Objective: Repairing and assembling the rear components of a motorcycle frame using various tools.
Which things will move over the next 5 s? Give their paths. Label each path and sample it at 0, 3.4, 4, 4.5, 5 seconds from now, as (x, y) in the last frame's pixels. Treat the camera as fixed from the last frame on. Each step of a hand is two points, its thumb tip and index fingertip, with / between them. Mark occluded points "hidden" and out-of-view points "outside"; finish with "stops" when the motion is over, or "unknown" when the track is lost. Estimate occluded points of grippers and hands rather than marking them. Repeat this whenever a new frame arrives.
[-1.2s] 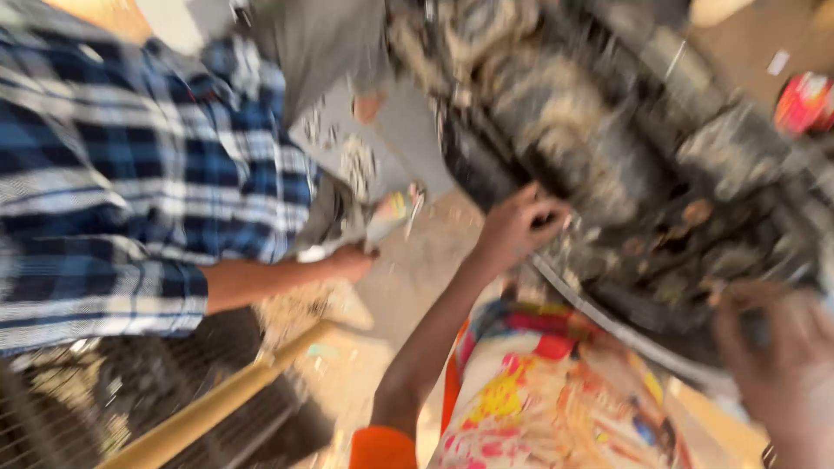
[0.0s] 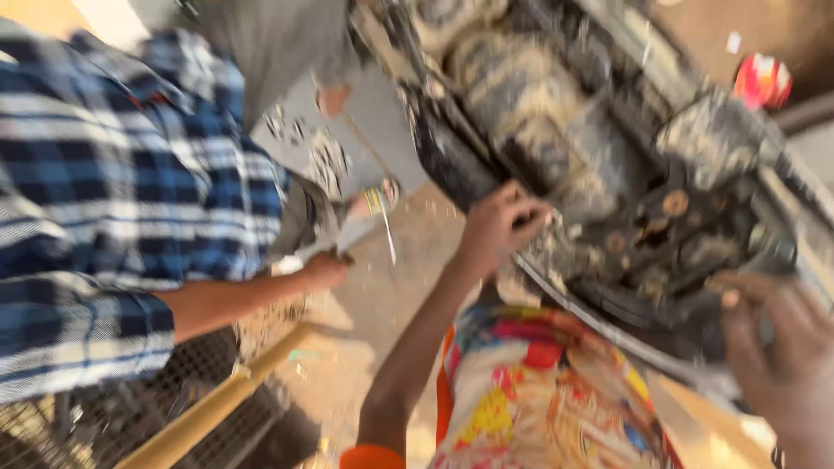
small metal bolt: (551, 216) (540, 230) (529, 236) hidden hidden
left hand: (547, 218)/(547, 209) (541, 227)/(535, 223) (525, 237)/(528, 229) (525, 237)/(538, 224) (511, 221)/(515, 213)
right hand: (732, 302)/(726, 282) (731, 341)/(729, 319) (549, 243)/(539, 226) (562, 254)/(545, 237) (547, 240)/(559, 239)

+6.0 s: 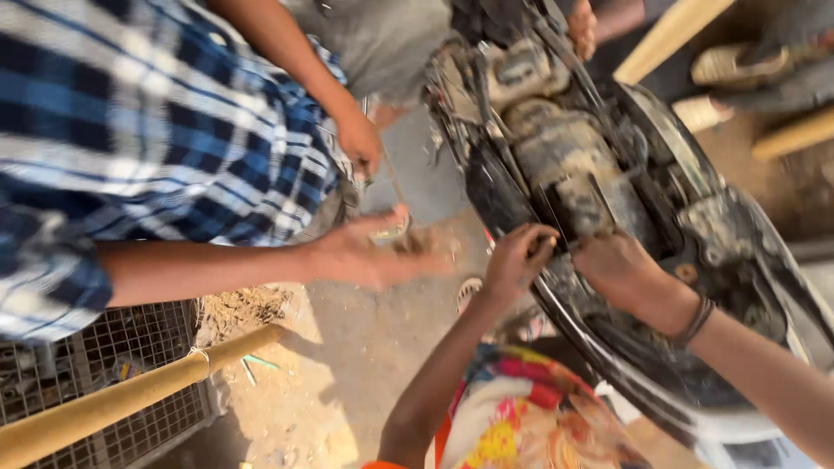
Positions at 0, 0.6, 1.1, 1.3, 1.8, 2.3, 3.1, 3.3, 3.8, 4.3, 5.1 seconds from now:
small metal bolt: hidden (551, 247) (583, 228) (578, 239) (581, 243) (584, 257) hidden hidden hidden hidden hidden
left hand: (554, 241)/(555, 233) (550, 245)/(552, 233) (562, 243)/(578, 235) (579, 243)/(565, 236) (575, 250)/(582, 240) (524, 199)/(548, 218) (605, 244)/(590, 246) (606, 247)/(591, 246) (599, 264)/(614, 253) (609, 251)/(604, 246) (607, 257)/(614, 236)
right hand: (593, 264)/(583, 256) (602, 254)/(598, 244) (610, 233)/(614, 225) (615, 265)/(615, 254) (612, 296)/(598, 277) (624, 282)/(613, 258) (619, 303)/(642, 301) (629, 306)/(639, 307) (637, 314)/(638, 308) (635, 313)/(633, 296) (644, 281)/(650, 265)

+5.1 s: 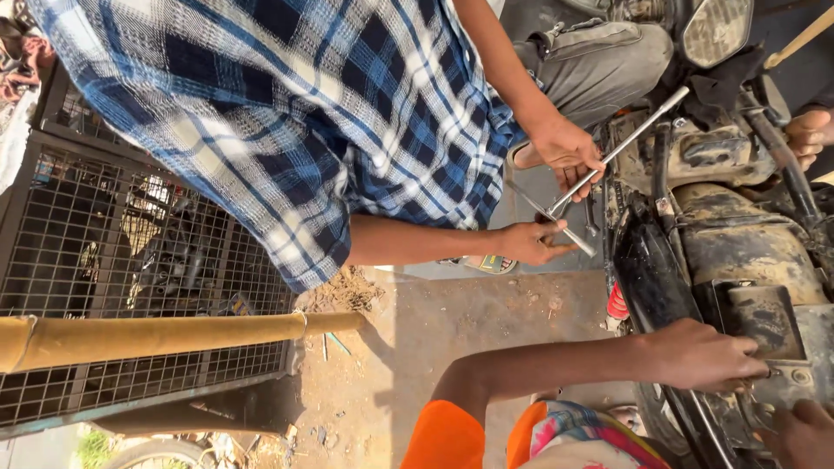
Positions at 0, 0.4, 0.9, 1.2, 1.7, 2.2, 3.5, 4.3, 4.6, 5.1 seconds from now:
small metal bolt: hidden hidden hidden hidden hidden hidden (649, 349) (632, 360) (643, 353) (668, 339)
left hand: (744, 388)/(760, 369) (733, 374)/(776, 370) (647, 298)/(640, 266) (478, 222)/(399, 149) (599, 165)/(573, 108) (660, 353)/(673, 345) (654, 328)/(656, 332) (634, 343)/(637, 345) (641, 340)/(644, 341) (655, 338)/(659, 339)

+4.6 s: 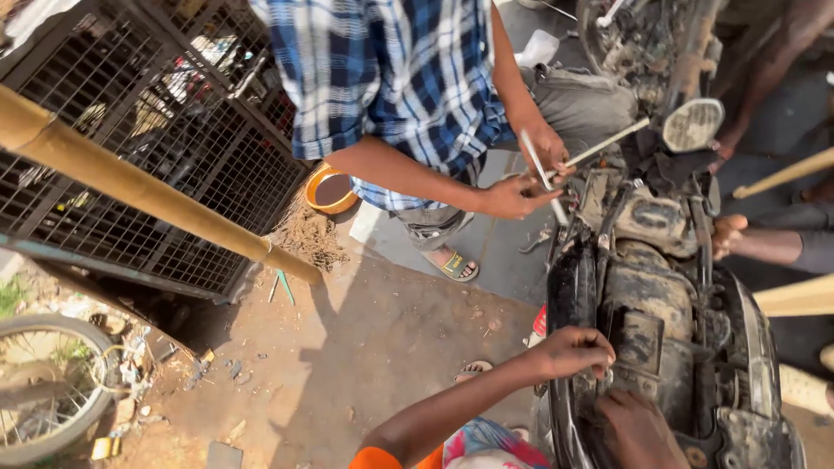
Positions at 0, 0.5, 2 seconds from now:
small metal bolt: (606, 373) (633, 364) (627, 365)
left hand: (608, 359)/(610, 363) (622, 358)/(625, 361) (615, 351)/(627, 358)
right hand: (613, 433)/(599, 406) (633, 429)/(617, 402) (652, 408)/(652, 392)

